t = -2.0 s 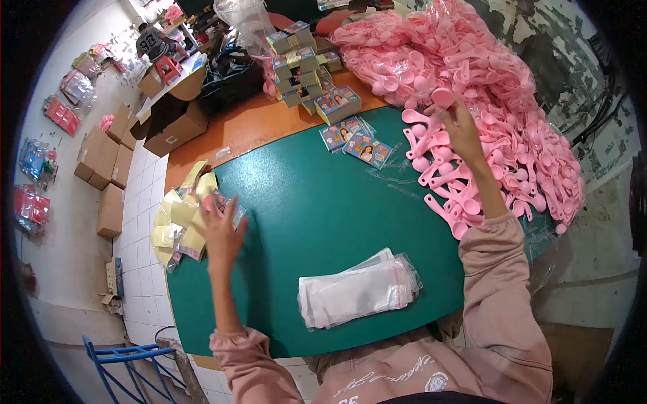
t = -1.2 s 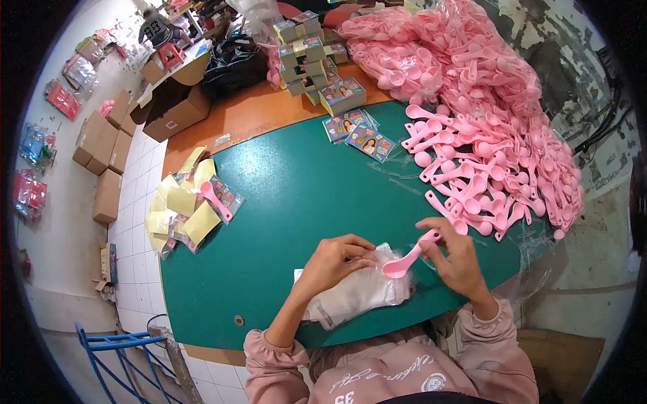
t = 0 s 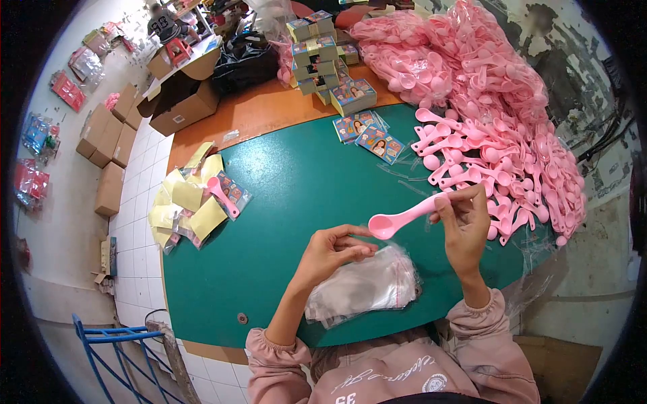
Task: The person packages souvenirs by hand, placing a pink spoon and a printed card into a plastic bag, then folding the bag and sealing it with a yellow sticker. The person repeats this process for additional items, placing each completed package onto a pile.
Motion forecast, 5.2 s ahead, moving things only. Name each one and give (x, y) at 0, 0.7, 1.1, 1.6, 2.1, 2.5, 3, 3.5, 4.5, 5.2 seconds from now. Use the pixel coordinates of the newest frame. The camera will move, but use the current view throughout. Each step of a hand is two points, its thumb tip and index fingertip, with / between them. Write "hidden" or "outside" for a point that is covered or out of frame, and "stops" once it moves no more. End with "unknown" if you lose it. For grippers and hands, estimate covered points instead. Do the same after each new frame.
pink plastic spoon: (404, 216) (377, 253) (369, 248) (363, 268) (372, 255) (374, 236) (340, 231) (334, 221) (335, 227) (346, 237)
clear plastic bag: (359, 275) (360, 274) (360, 267) (360, 279) (371, 273) (372, 247) (345, 211) (340, 204) (349, 212) (357, 225)
printed card with yellow back: (381, 144) (381, 144) (381, 144) (381, 144) (381, 144) (381, 144) (379, 143) (376, 151) (359, 195) (362, 214)
left hand: (368, 249)/(371, 233) (371, 244)/(377, 230) (361, 242)/(373, 248) (364, 251)/(374, 257) (363, 239)/(371, 239) (366, 227)/(381, 222) (331, 187)/(349, 187) (334, 179)/(347, 185) (345, 196)/(349, 198) (363, 207)/(359, 175)
right hand: (435, 201)/(446, 200) (392, 227)/(405, 221) (398, 223)/(401, 215) (388, 238)/(380, 227) (385, 241)/(374, 219) (395, 215)/(385, 203) (392, 152)/(387, 139) (400, 145)/(386, 130) (436, 146)/(425, 141) (377, 203)/(368, 192)

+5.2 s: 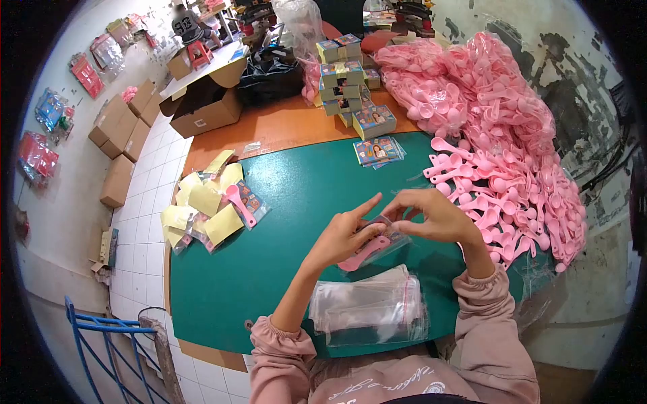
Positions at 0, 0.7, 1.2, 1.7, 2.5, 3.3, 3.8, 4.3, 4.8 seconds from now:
pink plastic spoon: (363, 255) (373, 249) (371, 239) (368, 234) hidden (375, 229) (381, 228) (381, 234) (305, 208)
clear plastic bag: (374, 243) (379, 240) (377, 228) (368, 223) (363, 211) (363, 212) (367, 213) (366, 213) (285, 190)
printed card with yellow back: (380, 234) (370, 233) (364, 223) (362, 218) (363, 201) (362, 205) (366, 206) (366, 209) (283, 186)
left hand: (381, 227)/(379, 197) (356, 242)/(353, 215) (347, 227)/(340, 209) (343, 225)/(336, 204) (349, 243)/(346, 221) (355, 238)/(370, 233) (367, 245)/(363, 233) (359, 235)/(352, 235) (286, 218)/(273, 196)
right hand: (395, 225)/(388, 214) (394, 231)/(392, 225) (395, 236)/(387, 224) (390, 227)/(388, 225) (362, 258)/(363, 249) (435, 203)/(437, 177) (384, 236)/(386, 233) (384, 229)/(391, 228) (438, 212)/(429, 202)

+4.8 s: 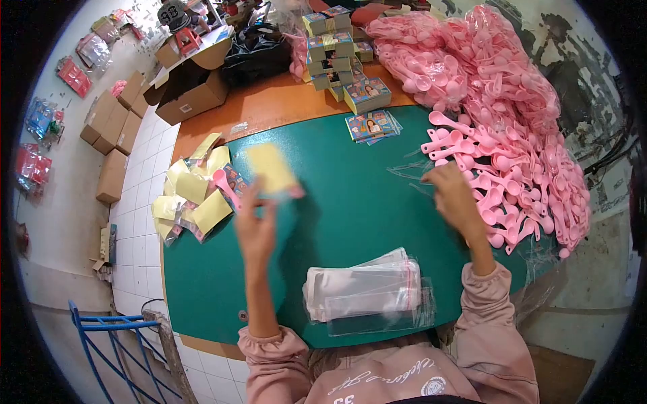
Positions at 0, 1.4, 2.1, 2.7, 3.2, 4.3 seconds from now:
clear plastic bag: (273, 172) (180, 202) stops
printed card with yellow back: (270, 167) (176, 202) stops
pink plastic spoon: hidden (403, 197) (400, 205) (390, 201) (356, 193) (343, 226)
clear plastic bag: hidden (365, 260) (361, 254) (361, 228) (354, 198) (356, 209)
printed card with yellow back: (370, 125) (370, 125) (370, 125) (370, 125) (370, 125) (387, 166)
left hand: (273, 201)/(259, 178) (355, 234)/(354, 234) (360, 223)/(358, 216) (362, 208)/(367, 196) (351, 174)/(367, 180) (356, 190)/(362, 194)
right hand: (438, 190)/(428, 181) (434, 181)/(416, 180) (429, 185)/(414, 180) (416, 179)/(404, 172) (383, 152)/(378, 153) (407, 154)/(405, 146)

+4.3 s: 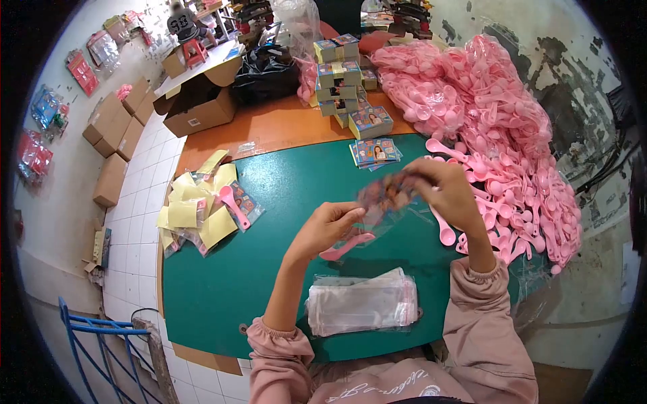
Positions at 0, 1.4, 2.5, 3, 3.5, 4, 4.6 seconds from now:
pink plastic spoon: (347, 246) (360, 258) (376, 241) (369, 235) hidden hidden (370, 247)
clear plastic bag: (359, 230) (375, 242) (388, 235) (360, 221) (357, 223) (360, 242) (359, 232)
printed card with yellow back: (389, 192) (387, 229) (375, 228) (359, 209) (357, 212) (360, 233) (357, 224)
left hand: (360, 213)/(365, 217) (382, 228)/(386, 213) (353, 238)/(354, 223) (354, 252)/(343, 227) (347, 254)/(339, 228) (340, 249)/(336, 225) (356, 259)/(356, 235)
right hand: (409, 181)/(407, 174) (400, 228)/(400, 216) (394, 233)/(396, 228) (382, 257)/(376, 241) (360, 270)/(361, 260) (365, 273)/(368, 263) (382, 286)/(385, 278)

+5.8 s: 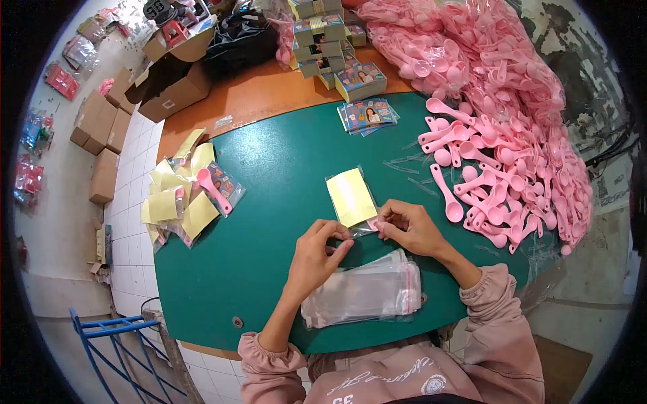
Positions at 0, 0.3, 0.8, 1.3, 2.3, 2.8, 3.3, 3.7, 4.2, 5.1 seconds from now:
pink plastic spoon: (373, 223) (374, 225) (373, 224) (282, 194) hidden hidden hidden hidden hidden hidden
clear plastic bag: (353, 202) (351, 204) (351, 203) (257, 179) (211, 188) stops
printed card with yellow back: (351, 197) (349, 199) (349, 198) (253, 173) (208, 185) stops
pink plastic spoon: (447, 194) (447, 194) (447, 194) (447, 194) (442, 197) (431, 241) (396, 212) (385, 222) (353, 182) (321, 228)
clear plastic bag: hidden hidden hidden hidden (352, 282) (357, 275) (356, 256) (362, 245) (343, 209) (329, 216)
printed card with yellow back: (366, 114) (366, 114) (366, 114) (366, 114) (366, 114) (366, 114) (366, 114) (366, 114) (366, 114) (364, 162)
left hand: (350, 241)/(346, 236) (352, 244)/(344, 239) (346, 235)/(339, 228) (252, 215)/(236, 191) (376, 275)/(366, 260) (370, 261)/(364, 256) (354, 240)/(345, 216) (358, 238)/(355, 215) (339, 187)/(356, 195) (324, 179)/(342, 185)
right hand: (378, 226)/(381, 226) (376, 218)/(383, 217) (376, 217)/(374, 206) (426, 180)/(432, 163) (446, 169)/(444, 162) (457, 189)/(454, 182) (428, 192)/(430, 185) (413, 198)/(417, 185) (394, 146)/(381, 151) (392, 144)/(388, 140)

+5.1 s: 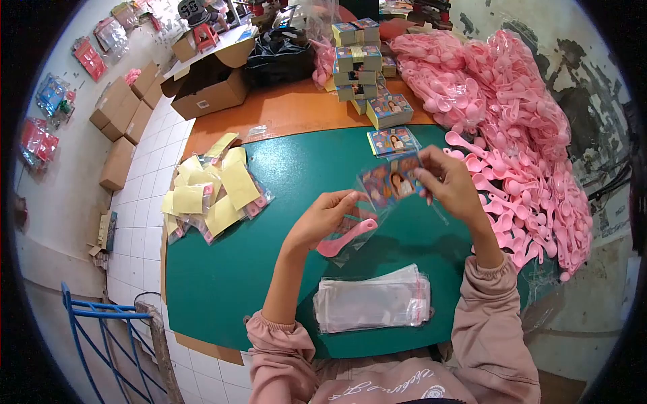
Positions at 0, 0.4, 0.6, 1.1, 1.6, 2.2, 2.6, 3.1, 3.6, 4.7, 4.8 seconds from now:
pink plastic spoon: (347, 237) (363, 257) (365, 264) (387, 230) (390, 229) (394, 229) (391, 232) stops
clear plastic bag: (356, 227) (380, 245) (382, 251) (398, 226) (379, 214) (379, 214) (378, 220) (376, 218) (382, 214) stops
printed card with yellow back: (392, 182) (393, 232) (390, 242) (389, 219) (377, 202) stops
left hand: (357, 193)/(370, 200) (389, 226)/(396, 216) (389, 233)/(384, 203) (357, 230)/(359, 206) (361, 235)/(344, 211) (369, 248)/(348, 213) (366, 252)/(366, 221) (364, 242)/(375, 236) (370, 245)/(371, 230) (368, 236)/(364, 218) (365, 235)/(359, 210)
right hand: (420, 168)/(416, 164) (407, 236)/(408, 229) (402, 239)/(401, 227) (405, 224)/(410, 223) (395, 254)/(393, 239) (379, 269)/(382, 261) (382, 276)/(384, 268) (492, 192)/(500, 172) (401, 240)/(400, 238) (396, 233)/(395, 212) (397, 235)/(393, 217)

